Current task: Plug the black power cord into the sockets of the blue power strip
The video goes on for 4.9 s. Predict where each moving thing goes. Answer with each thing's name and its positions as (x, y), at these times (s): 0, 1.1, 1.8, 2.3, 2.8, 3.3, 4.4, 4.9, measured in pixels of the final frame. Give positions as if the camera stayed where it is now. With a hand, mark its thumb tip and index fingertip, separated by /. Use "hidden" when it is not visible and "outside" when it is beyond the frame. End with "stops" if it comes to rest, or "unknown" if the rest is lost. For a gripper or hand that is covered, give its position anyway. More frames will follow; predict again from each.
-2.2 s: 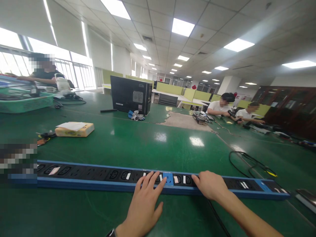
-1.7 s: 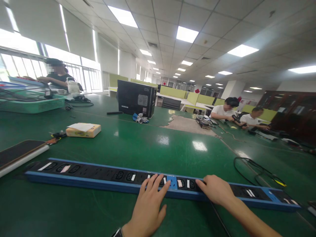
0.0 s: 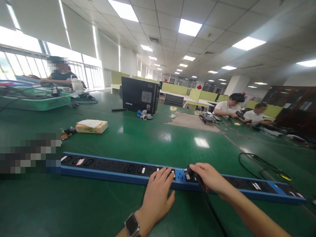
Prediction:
black power cord with plug: (203, 190) (189, 196) (189, 198) (188, 196) (196, 171) (158, 194) hidden (150, 205)
left hand: (171, 191)/(176, 174) (174, 192)/(175, 175) (175, 192)/(176, 174) (174, 192)/(176, 174) (170, 186)/(173, 176) (137, 165)/(139, 167) (140, 165)/(137, 175) (139, 165)/(136, 174)
right hand: (189, 166)/(193, 177) (179, 168)/(183, 176) (177, 169)/(182, 175) (178, 171)/(182, 179) (188, 130)/(191, 140) (152, 164)/(154, 176) unknown

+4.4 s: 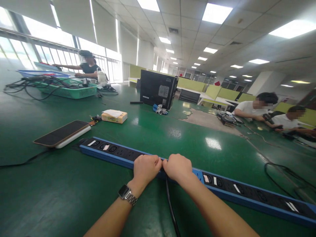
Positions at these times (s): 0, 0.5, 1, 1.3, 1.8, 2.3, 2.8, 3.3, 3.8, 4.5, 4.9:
black power cord with plug: hidden (168, 199) (168, 191) (195, 186) outside outside outside outside outside outside outside

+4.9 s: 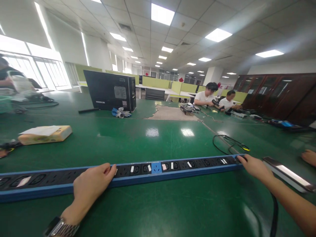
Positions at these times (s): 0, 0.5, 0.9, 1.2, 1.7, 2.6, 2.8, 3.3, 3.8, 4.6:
black power cord with plug: (274, 199) (269, 191) (264, 191) (263, 189) (262, 189) (255, 179) (256, 178) (251, 172) (250, 172) (280, 175)
left hand: (114, 166)/(105, 180) (114, 165)/(104, 181) (114, 166)/(104, 181) (113, 167)/(104, 182) (114, 166)/(105, 182) (123, 166)/(117, 177) (165, 173)/(164, 162) (180, 174)/(178, 158) stops
right hand: (238, 156)/(241, 161) (235, 155)/(238, 160) (232, 156)/(237, 161) (231, 157)/(235, 162) (231, 157)/(235, 164) (230, 159)/(238, 165) (230, 158)/(235, 164) (229, 151)/(237, 158) (230, 159)/(239, 165) (259, 151)/(260, 160)

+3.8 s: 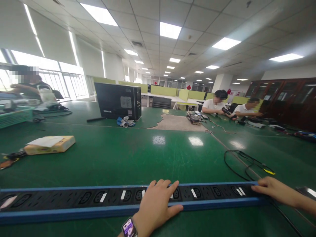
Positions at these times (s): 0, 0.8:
black power cord with plug: (281, 212) outside
right hand: (250, 188)/(264, 197) (293, 182)/(296, 195)

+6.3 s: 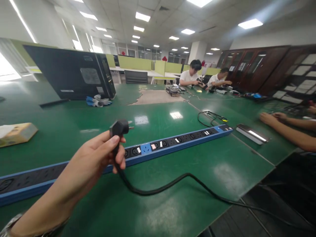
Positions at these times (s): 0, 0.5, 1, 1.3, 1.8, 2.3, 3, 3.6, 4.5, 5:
black power cord with plug: (136, 191) (129, 190) (123, 189) (119, 188) (179, 152) (187, 158) (186, 160) (186, 159) (188, 161) (184, 163)

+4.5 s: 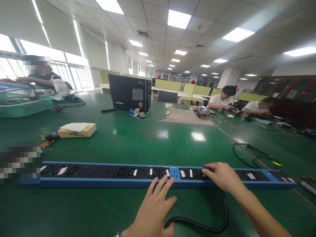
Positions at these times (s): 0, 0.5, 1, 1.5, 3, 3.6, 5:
black power cord with plug: (226, 207) (224, 210) (220, 203) (201, 220) (202, 210) (181, 228) (226, 211)
right hand: (204, 169)/(204, 168) (203, 169)/(203, 167) (186, 160)/(184, 160) (176, 165)/(177, 167) (176, 165)/(179, 169) (174, 167)/(176, 170) (204, 169)/(206, 171)

